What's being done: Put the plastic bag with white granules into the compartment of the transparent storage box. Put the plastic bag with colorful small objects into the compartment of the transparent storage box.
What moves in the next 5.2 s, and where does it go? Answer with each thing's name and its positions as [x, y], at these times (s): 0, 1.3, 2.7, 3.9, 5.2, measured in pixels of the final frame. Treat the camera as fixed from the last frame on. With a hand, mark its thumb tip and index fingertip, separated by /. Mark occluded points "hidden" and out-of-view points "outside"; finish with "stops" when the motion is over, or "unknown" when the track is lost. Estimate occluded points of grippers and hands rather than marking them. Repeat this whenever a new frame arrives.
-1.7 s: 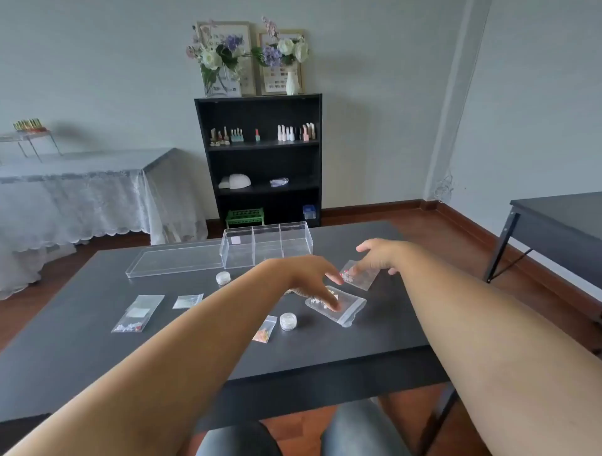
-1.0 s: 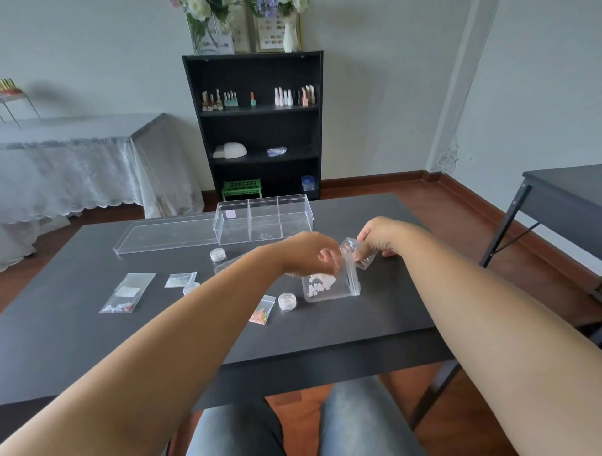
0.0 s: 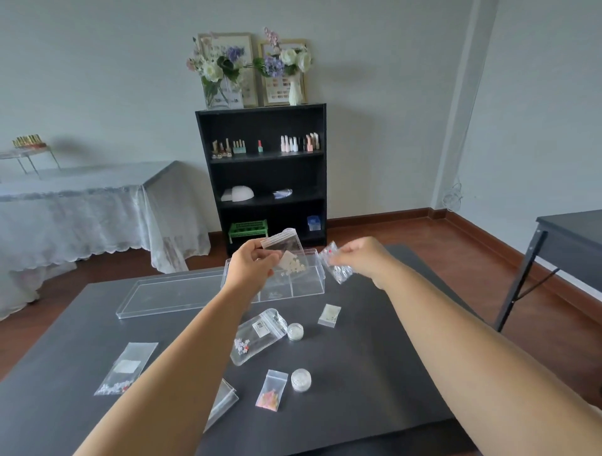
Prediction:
clear pouch with white granules: [286, 253] [305, 255] [309, 276] [303, 278] [303, 278]
small bag of multicolored pieces: [336, 263] [308, 263] hidden hidden hidden
silver-backed pouch with colorful pieces: [258, 336] [258, 336] [258, 336] [245, 340] [312, 246]
clear zip bag: [220, 402] [220, 402] hidden [213, 398] [282, 251]
left hand: [278, 255]/[268, 245] [293, 246]/[297, 233] [293, 263]/[288, 265] [227, 411]/[232, 380] [277, 242]/[279, 243]
right hand: [327, 261]/[335, 259] [314, 250]/[313, 257] [315, 259]/[318, 259] [250, 340]/[262, 308] [326, 240]/[324, 232]

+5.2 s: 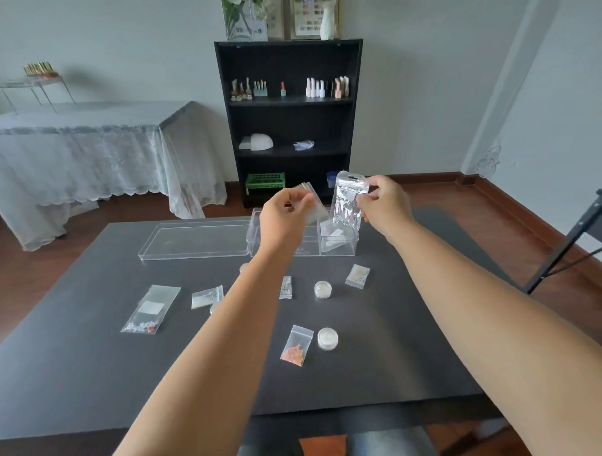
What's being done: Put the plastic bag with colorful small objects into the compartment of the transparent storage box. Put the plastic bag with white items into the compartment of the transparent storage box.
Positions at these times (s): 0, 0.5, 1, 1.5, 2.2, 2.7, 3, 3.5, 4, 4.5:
silver-backed pouch with colorful pieces: [349, 200] [334, 225] [338, 230] [338, 231] [340, 233] [346, 235] hidden hidden hidden hidden
clear zip bag: [313, 204] [318, 205] [313, 206] [314, 209] [317, 213] [337, 215] [347, 228] [340, 230] stops
labeled bag with white and red items: [151, 309] [151, 309] [151, 309] [151, 309] [151, 309] [151, 309] [151, 309] [151, 309] [151, 309] [166, 294]
left hand: [310, 193]/[310, 195] [305, 211]/[317, 197] [304, 208]/[308, 196] [306, 209]/[311, 199] [309, 211]/[311, 198] [329, 212]/[335, 200] [340, 225]/[343, 214] [288, 212]/[291, 205] [172, 312]/[166, 278] [183, 303]/[166, 271]
right hand: [361, 196]/[360, 187] [348, 219]/[333, 206] [344, 205]/[335, 209] [339, 208]/[339, 214] [344, 219]/[353, 197] [352, 207]/[346, 203] [366, 215]/[354, 211] [355, 217]/[353, 212] [352, 222]/[351, 217] [352, 222]/[352, 221]

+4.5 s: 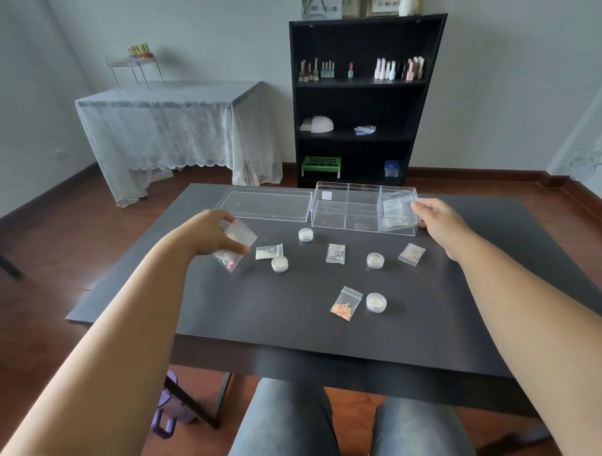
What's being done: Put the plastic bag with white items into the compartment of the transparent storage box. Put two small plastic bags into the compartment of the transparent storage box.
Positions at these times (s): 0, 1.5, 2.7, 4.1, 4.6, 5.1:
labeled bag with white and red items: [234, 244] [396, 209] stops
small bag of silver pieces: [336, 253] [336, 253] [333, 256] [369, 188] [361, 217] [361, 217]
small bag of beige pieces: [411, 254] [411, 254] [417, 258] [399, 191] [362, 198] [361, 210]
left hand: [248, 253]/[236, 225] [389, 196]/[388, 192] [328, 264]/[350, 255] [362, 185]/[361, 194] [340, 186]/[342, 184] [267, 235]/[272, 232]
right hand: [412, 202]/[412, 202] [419, 202]/[419, 206] [420, 256]/[414, 241] [405, 195]/[408, 195] [371, 190]/[366, 187] [347, 265]/[344, 265]

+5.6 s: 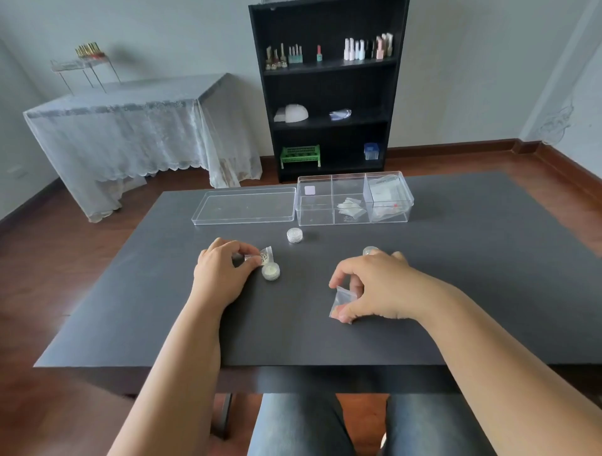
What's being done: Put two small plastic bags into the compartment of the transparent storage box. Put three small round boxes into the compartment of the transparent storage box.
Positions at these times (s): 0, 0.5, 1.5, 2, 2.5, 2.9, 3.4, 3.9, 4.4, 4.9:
small bag of pale glitter: [262, 256] [259, 224] [349, 207] stops
small bag of orange pieces: [342, 304] [370, 189] [351, 215] stops
small round jar: [294, 235] [294, 235] [294, 235] [294, 235] [305, 187] [309, 207] [311, 218] stops
small round jar: [371, 251] [371, 251] [371, 251] [371, 251] [369, 250] [368, 250] [368, 239] [323, 189] [324, 209] [325, 217]
left hand: [261, 257]/[259, 253] [253, 226]/[259, 219] [338, 184]/[326, 185] [300, 246]/[300, 235] [310, 189]/[311, 177] [313, 210]/[317, 204] [330, 197]/[301, 211] [312, 216]/[300, 188] [301, 205]/[298, 189] [299, 205]/[293, 182]
right hand: [333, 317]/[329, 288] [376, 189]/[368, 176] [365, 230]/[359, 235] [369, 267]/[353, 247] [365, 261]/[359, 247] [365, 260]/[360, 248] [364, 244]/[359, 232] [322, 192]/[313, 179] [323, 212]/[320, 205] [325, 186]/[303, 180]

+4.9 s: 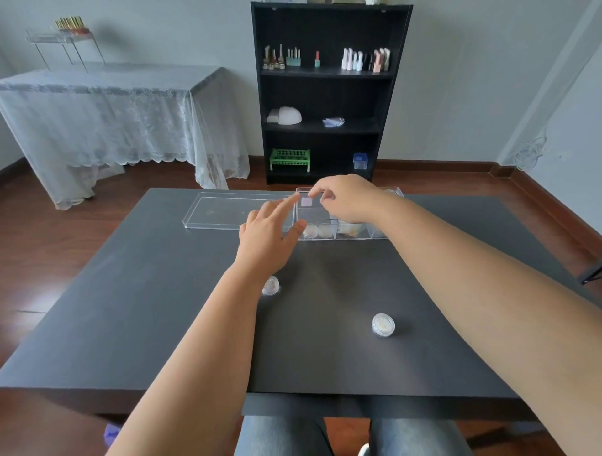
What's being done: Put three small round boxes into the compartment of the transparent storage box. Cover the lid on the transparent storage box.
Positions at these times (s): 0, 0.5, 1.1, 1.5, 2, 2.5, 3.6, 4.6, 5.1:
small round jar: [270, 286] [270, 286] [298, 234] [319, 196] [311, 221] stops
small round jar: [383, 324] [383, 324] [361, 269] [361, 223] [359, 207] [323, 205] [322, 213] stops
transparent storage box lid: [232, 212] [232, 212] [232, 212] [232, 212] [232, 212] [232, 212] [232, 212] [342, 163] [359, 196]
left hand: [303, 217]/[297, 192] [292, 295]/[283, 248] [314, 239]/[313, 214] [318, 198]/[328, 196] [307, 201]/[330, 204] [300, 210]/[300, 191] [237, 228]/[243, 229] [275, 181]/[265, 156] [299, 204]/[294, 207]
right hand: [330, 199]/[308, 191] [390, 339]/[359, 295] [362, 282]/[352, 266] [353, 235]/[352, 217] [348, 211]/[353, 200] [324, 219]/[316, 203] [323, 204]/[312, 196] [398, 155]/[402, 149] [401, 185]/[394, 192]

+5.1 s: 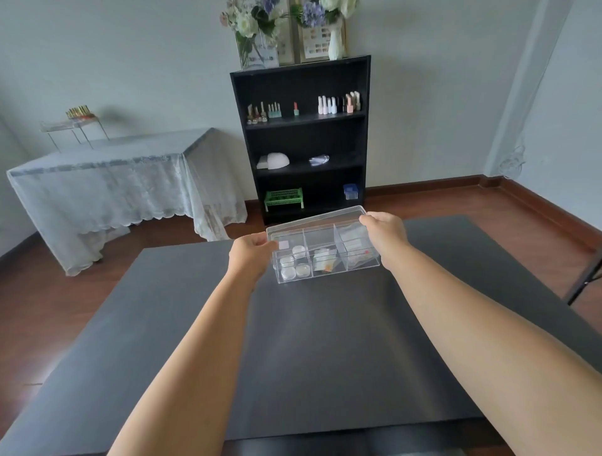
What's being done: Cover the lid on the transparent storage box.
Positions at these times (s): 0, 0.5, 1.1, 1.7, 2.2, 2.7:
left hand: [273, 247]/[268, 251] [275, 247]/[263, 251] [272, 250]/[273, 259] [301, 251]/[297, 237] [306, 250]/[303, 231] [303, 248]/[300, 230]
right hand: [364, 218]/[361, 224] [369, 225]/[364, 229] [372, 232]/[367, 238] [357, 242]/[352, 231] [340, 250]/[341, 231] [338, 247]/[339, 228]

